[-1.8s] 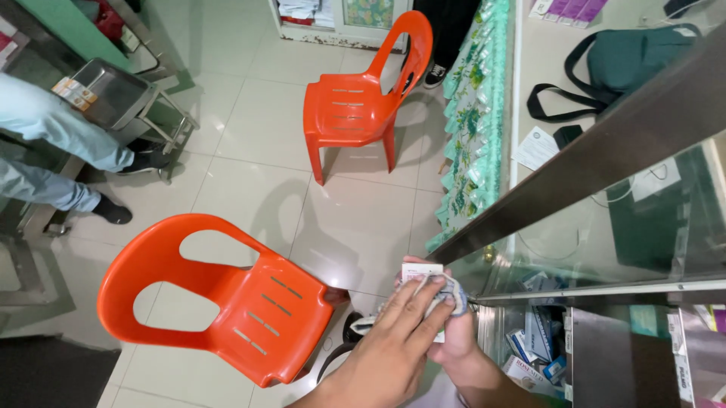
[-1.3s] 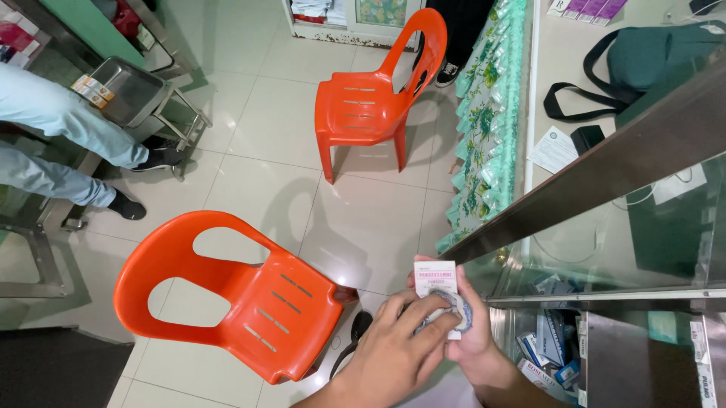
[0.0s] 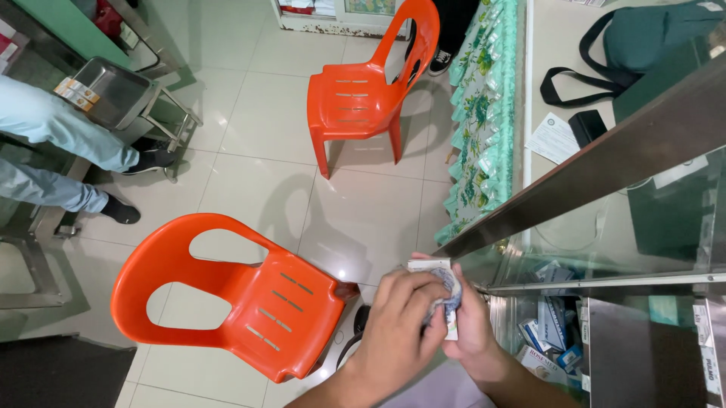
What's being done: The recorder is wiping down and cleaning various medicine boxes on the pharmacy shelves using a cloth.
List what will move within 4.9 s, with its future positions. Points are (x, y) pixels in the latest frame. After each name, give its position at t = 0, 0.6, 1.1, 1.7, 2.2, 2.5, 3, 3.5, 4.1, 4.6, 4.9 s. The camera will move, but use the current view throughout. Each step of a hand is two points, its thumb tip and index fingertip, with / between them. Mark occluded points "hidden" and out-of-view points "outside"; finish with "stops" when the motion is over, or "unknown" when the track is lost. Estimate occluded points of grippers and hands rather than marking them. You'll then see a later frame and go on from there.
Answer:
blue and white cloth: (447, 291) (465, 310) (452, 311) (448, 308) (445, 307) (430, 266) (433, 272) (418, 261) (477, 295) (500, 315) (510, 312)
pink and white paracetamol box: (433, 295) (439, 289) (439, 284) (438, 280) (441, 283) (435, 301) (437, 301) (426, 300) (451, 293) (469, 316) (495, 323)
left hand: (443, 305)/(446, 291) (465, 336)/(464, 320) (450, 334)/(450, 318) (445, 330)/(448, 316) (444, 324)/(448, 310) (434, 291)/(433, 274) (433, 289)/(439, 277) (419, 275)/(425, 265) (468, 315)/(476, 303) (497, 329)/(511, 308) (511, 322)/(523, 296)
right hand: (457, 266)/(415, 259) (464, 267)/(423, 259) (464, 264)/(419, 275) (462, 255)/(415, 264) (467, 258)/(422, 263) (453, 276)/(431, 264) (451, 271)/(428, 261) (445, 270)/(420, 255) (481, 279)/(451, 260) (513, 308)/(488, 295) (530, 302)/(498, 283)

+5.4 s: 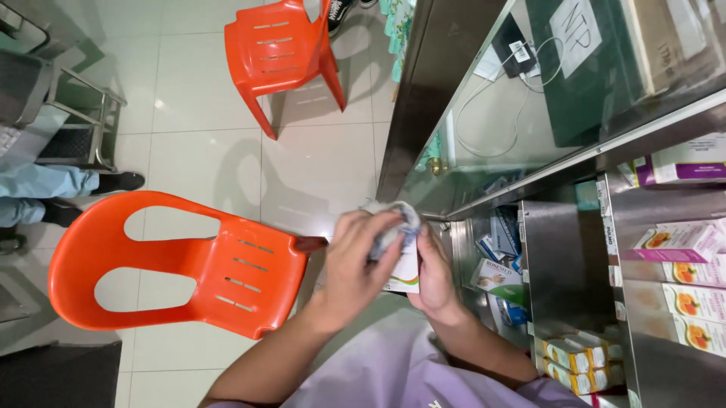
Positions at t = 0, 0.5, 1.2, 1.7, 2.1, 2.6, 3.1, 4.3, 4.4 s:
blue and white cloth: (396, 227) (414, 235) (376, 268) (361, 245) (390, 262) (366, 252) (356, 244) (373, 270) (379, 294)
pink and white paracetamol box: (403, 256) (413, 244) (401, 241) (397, 241) (378, 231) (375, 238) (368, 248) (374, 255) (374, 255)
left hand: (401, 238)/(401, 212) (422, 250)/(418, 226) (382, 278)/(383, 254) (368, 256)/(370, 232) (391, 273)/(393, 257) (365, 263)/(368, 252) (356, 260)/(356, 243) (359, 280)/(373, 278) (370, 303)/(380, 294)
right hand: (427, 227)/(404, 217) (430, 214)/(413, 223) (435, 222)/(394, 207) (429, 218)/(395, 201) (413, 210)/(366, 211) (400, 216)/(372, 212) (394, 221)/(373, 232) (402, 233)/(383, 257) (402, 232)/(362, 234)

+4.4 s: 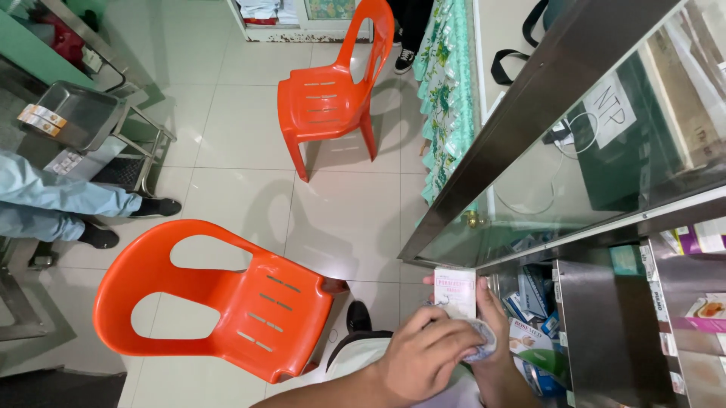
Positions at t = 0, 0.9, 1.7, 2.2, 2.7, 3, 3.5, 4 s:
blue and white cloth: (480, 340) (451, 329) (421, 275) (467, 296) (466, 311) (415, 270) (427, 278) (457, 298)
pink and white paracetamol box: (455, 300) (429, 288) (435, 307) (445, 288) (452, 285) (442, 291) (447, 297) (438, 279)
left hand: (472, 348)/(480, 340) (448, 342)/(446, 317) (424, 284)/(407, 255) (453, 314)/(461, 291) (459, 327)/(461, 306) (418, 280)/(404, 254) (435, 288)/(427, 264) (463, 310)/(460, 281)
right hand: (486, 279)/(442, 278) (452, 264)/(409, 266) (452, 275)/(423, 259) (472, 268)/(441, 267) (479, 271)/(447, 259) (432, 291)/(429, 255) (426, 284)/(432, 259) (438, 283)/(432, 261)

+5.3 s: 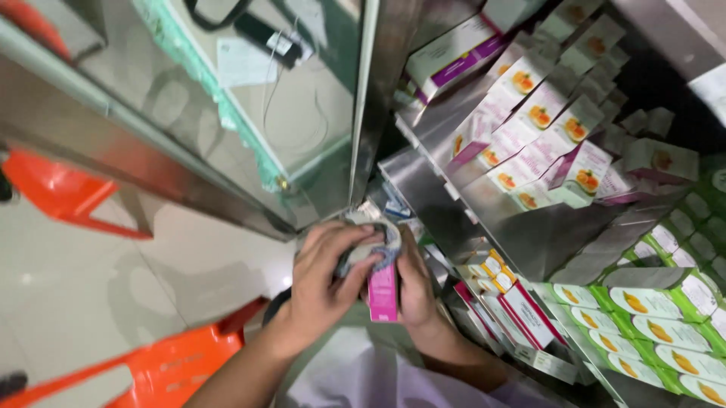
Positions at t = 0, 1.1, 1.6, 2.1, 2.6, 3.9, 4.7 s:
blue and white cloth: (372, 245) hidden (500, 306) (446, 303) outside outside outside
pink and white paracetamol box: (383, 286) (425, 260) (474, 344) (463, 313) outside outside outside
right hand: (402, 246)/(381, 232) (447, 250)/(417, 267) (513, 348)/(474, 324) (492, 320)/(468, 293) outside outside outside

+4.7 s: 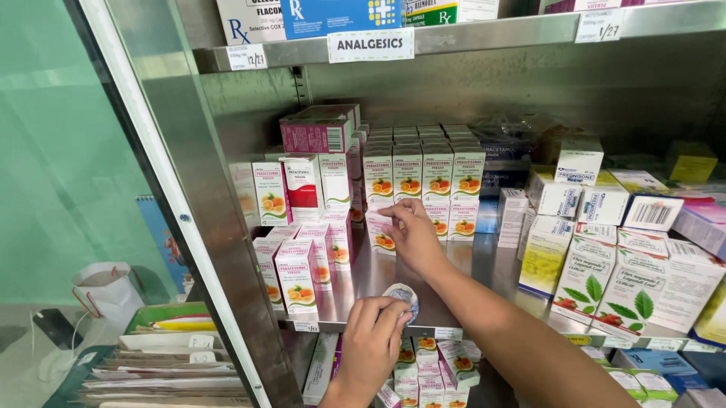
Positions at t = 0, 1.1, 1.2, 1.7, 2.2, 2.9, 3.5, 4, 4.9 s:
blue and white cloth: (402, 300) outside outside outside outside outside outside outside outside
pink and white paracetamol box: (389, 398) (389, 398) (389, 398) (389, 398) outside outside outside outside outside
left hand: (405, 312)/(407, 306) outside outside outside outside outside outside outside outside
right hand: (387, 227)/(381, 212) (413, 239)/(419, 210) (462, 315)/(462, 290) outside/(456, 406) outside outside outside outside outside

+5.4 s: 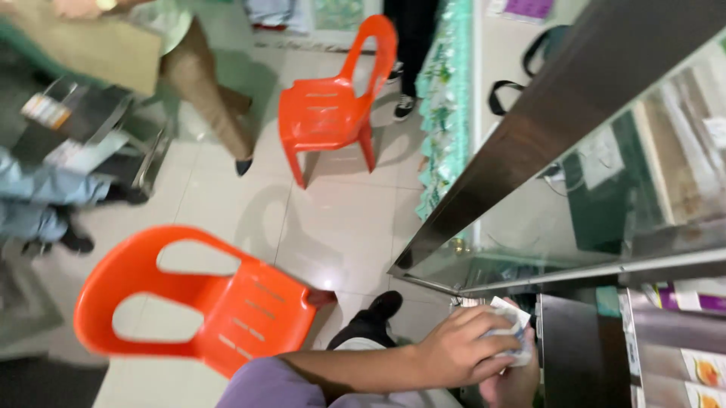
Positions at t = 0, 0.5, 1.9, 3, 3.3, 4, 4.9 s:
blue and white cloth: (510, 338) (409, 315) (381, 320) (396, 316) (413, 351) (423, 307) (425, 296)
pink and white paracetamol box: (512, 318) (428, 334) (402, 346) (408, 346) (409, 327) (424, 349) (434, 337)
left hand: (513, 357)/(517, 343) (417, 337)/(418, 321) (392, 334)/(393, 316) (409, 339)/(411, 319) (420, 367)/(424, 349) (437, 334)/(439, 315) (441, 325)/(442, 309)
right hand: (526, 330)/(509, 306) (439, 307)/(418, 288) (420, 308)/(406, 287) (438, 313)/(419, 295) (437, 315)/(413, 303) (448, 316)/(423, 299) (462, 313)/(437, 291)

